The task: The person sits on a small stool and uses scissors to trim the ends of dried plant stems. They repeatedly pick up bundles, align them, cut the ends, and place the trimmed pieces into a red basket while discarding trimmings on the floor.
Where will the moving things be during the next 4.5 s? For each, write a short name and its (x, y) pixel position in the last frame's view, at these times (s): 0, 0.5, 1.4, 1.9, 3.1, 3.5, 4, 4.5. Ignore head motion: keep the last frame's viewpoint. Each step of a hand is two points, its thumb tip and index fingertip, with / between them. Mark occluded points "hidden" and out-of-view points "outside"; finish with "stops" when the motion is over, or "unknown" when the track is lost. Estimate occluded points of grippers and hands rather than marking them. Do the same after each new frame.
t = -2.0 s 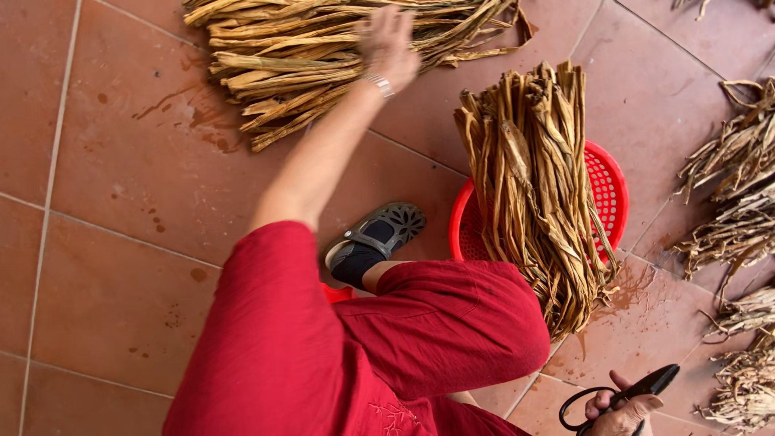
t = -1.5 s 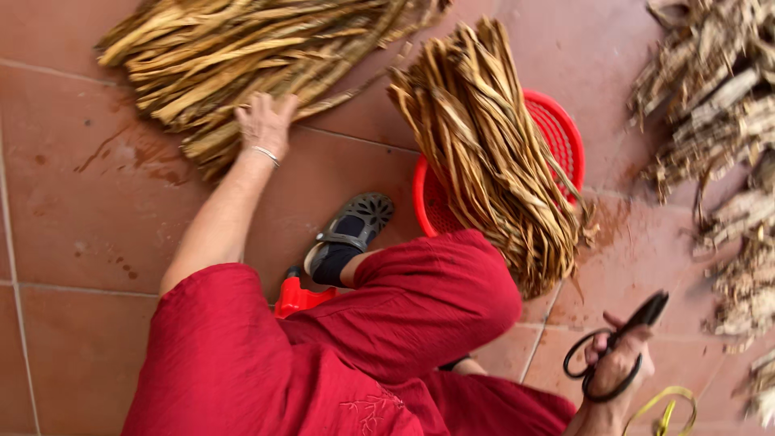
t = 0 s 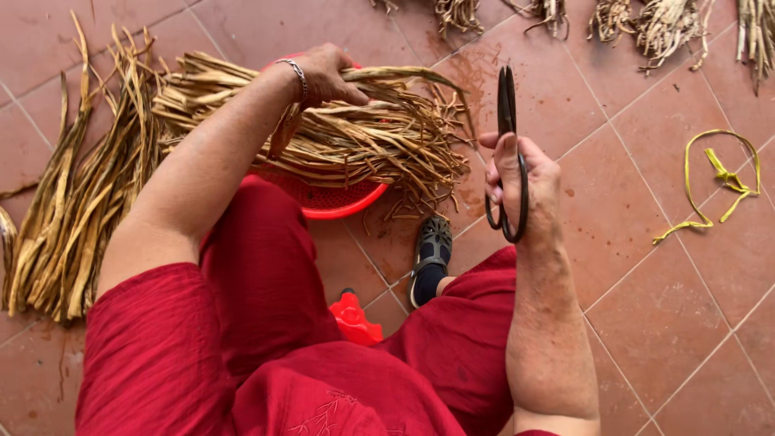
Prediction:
black scissors: (507, 148) (494, 142) (452, 155) (435, 156) (470, 173) (482, 178) (483, 178) (498, 175)
bunch of dried stems: (345, 80) (378, 59) (430, 110) (423, 105) (396, 97) (417, 115) (428, 122) (428, 121)
left hand: (360, 98)/(350, 90) (394, 68)/(393, 71) (435, 116)/(437, 100) (437, 105)/(436, 88) (408, 102)/(417, 87) (421, 126)/(435, 103) (430, 134)/(444, 102) (433, 133)/(440, 102)
right hand: (505, 139)/(484, 144) (521, 131)/(468, 132) (425, 160)/(436, 137) (404, 158)/(426, 140) (450, 169)/(456, 150) (460, 169)/(487, 147) (473, 173)/(474, 167) (496, 168)/(475, 161)

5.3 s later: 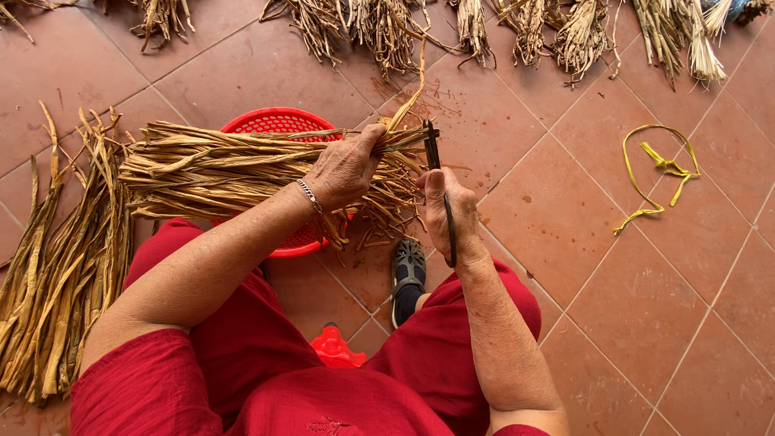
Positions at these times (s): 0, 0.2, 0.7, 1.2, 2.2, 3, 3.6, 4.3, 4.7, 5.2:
black scissors: (437, 182) (449, 178) (426, 189) (426, 187) (404, 194) (405, 196) (403, 196) (404, 194) (431, 193) (427, 192)
bunch of dried stems: (373, 143) (366, 142) (371, 146) (365, 149) (357, 153) (360, 152) (357, 150) (355, 148) (336, 146) (339, 148)
left hand: (375, 155)/(383, 129) (371, 154)/(379, 128) (378, 156)/(382, 132) (375, 156)/(379, 135) (369, 137)/(369, 137) (372, 144)/(371, 136) (369, 138)/(369, 131) (364, 134)/(369, 130) (360, 134)/(364, 131) (364, 146)/(366, 140)
right hand: (435, 173)/(422, 181) (460, 171)/(429, 184) (418, 177)/(414, 181) (418, 180)/(412, 181) (391, 188)/(402, 177) (395, 186)/(402, 188) (393, 189)/(400, 182) (401, 187)/(403, 190) (433, 186)/(414, 196) (427, 184)/(410, 200)

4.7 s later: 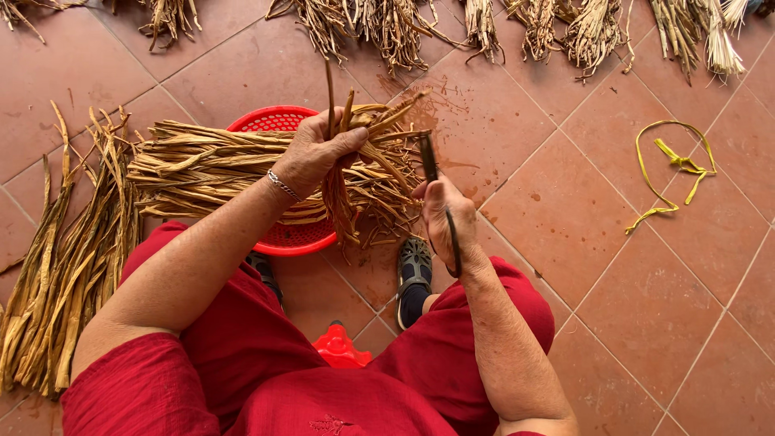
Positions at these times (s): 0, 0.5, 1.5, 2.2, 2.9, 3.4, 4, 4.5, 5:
black scissors: (436, 190) (431, 189) (432, 188) (455, 180) (474, 180) (416, 218) (406, 189) (429, 189) (455, 190)
bunch of dried stems: (339, 143) (343, 145) (343, 150) (320, 158) (302, 159) (314, 153) (197, 176) (77, 285) outside
left hand: (364, 131)/(367, 128) (368, 142)/(370, 137) (364, 149)/(374, 126) (340, 149)/(350, 150) (322, 145)/(334, 146) (334, 131)/(349, 130) (190, 155)/(178, 124) unknown
right hand: (438, 184)/(419, 193) (431, 181)/(415, 197) (440, 175)/(415, 197) (479, 169)/(430, 170) (481, 167)/(452, 187) (385, 221)/(418, 208) (382, 194)/(410, 188) (402, 190)/(433, 188) (427, 193)/(456, 186)

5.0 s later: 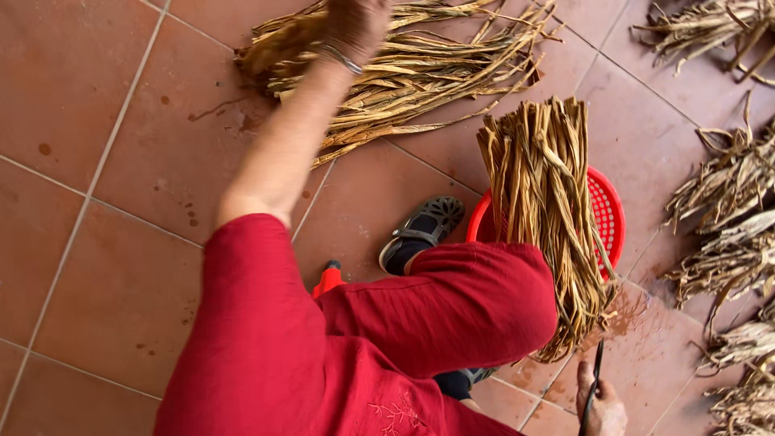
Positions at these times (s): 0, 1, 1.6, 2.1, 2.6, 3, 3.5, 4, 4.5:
black scissors: (593, 388) (568, 390) (582, 383) (651, 394) (647, 410) (646, 410) outside outside (697, 389)
bunch of dried stems: (297, 42) (356, 59) hidden hidden hidden hidden hidden hidden hidden
bunch of dried stems: hidden hidden hidden hidden (561, 180) (571, 182) (661, 167) (694, 211) (737, 268)
left hand: (410, 1)/outside (391, 79)/(391, 80) (374, 76)/(377, 55) (582, 175)/(591, 165) (559, 223)/(586, 204) (576, 206)/(579, 203) (757, 209)/(726, 206) unknown
right hand: (580, 362)/(591, 380) (551, 368)/(561, 384) (573, 363)/(582, 372) (640, 370)/(651, 380) (631, 389)/(656, 401) (630, 390)/(651, 401) (702, 424)/(697, 422) outside/(734, 401) (722, 398)/(686, 358)

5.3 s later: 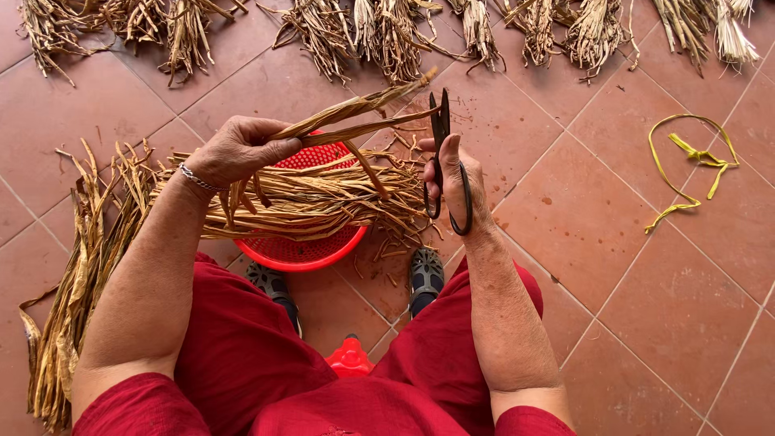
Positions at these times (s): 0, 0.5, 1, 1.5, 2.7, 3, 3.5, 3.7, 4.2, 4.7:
black scissors: (443, 155) (443, 161) (443, 167) (417, 183) (435, 174) (418, 164) (438, 159) (436, 157) (427, 162) (460, 156)
bunch of dried stems: (291, 133) (278, 135) (284, 149) (255, 104) (260, 89) (272, 105) (273, 113) (276, 121) (283, 141) (253, 108)
left hand: (293, 146)/(303, 135) (281, 149)/(292, 137) (275, 161)/(288, 152) (262, 107)/(278, 109) (261, 89)/(287, 93) (266, 109)/(291, 114) (270, 120)/(285, 132) (268, 125)/(284, 135) (277, 147)/(291, 149) (262, 118)/(277, 114)
right hand: (458, 139)/(422, 148) (459, 144)/(420, 160) (457, 144)/(420, 169) (393, 185)/(413, 169) (419, 157)/(424, 170) (443, 146)/(396, 156) (457, 138)/(416, 161) (453, 144)/(414, 151) (436, 150)/(403, 162) (484, 134)/(438, 150)

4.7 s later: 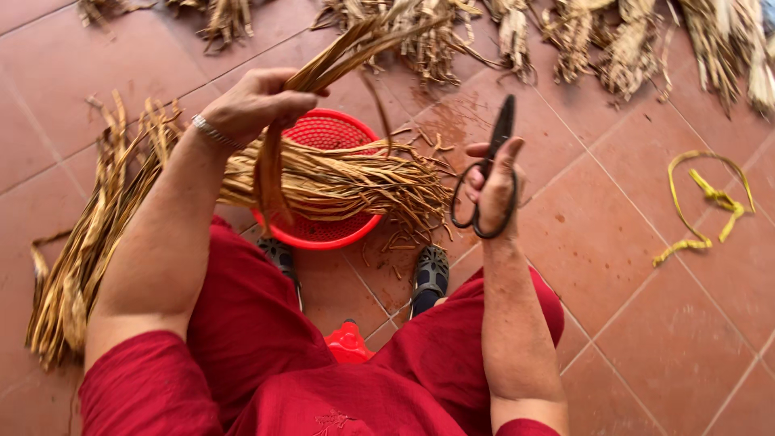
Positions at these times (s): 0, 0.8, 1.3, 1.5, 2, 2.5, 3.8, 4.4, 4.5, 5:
black scissors: (493, 162) (471, 154) (457, 136) (453, 149) (436, 168) (428, 179) (433, 180) (424, 175) stops
bunch of dried stems: (300, 87) outside (99, 231) (122, 246) (150, 242) hidden hidden hidden hidden hidden
left hand: (307, 99)/(320, 97) outside unknown
right hand: (521, 144)/(470, 154) (487, 117)/(451, 142) (465, 97)/(447, 134) (452, 114)/(444, 146) (424, 142)/(433, 166) (415, 158)/(423, 174) (415, 167)/(426, 175) (406, 164)/(416, 170) stops

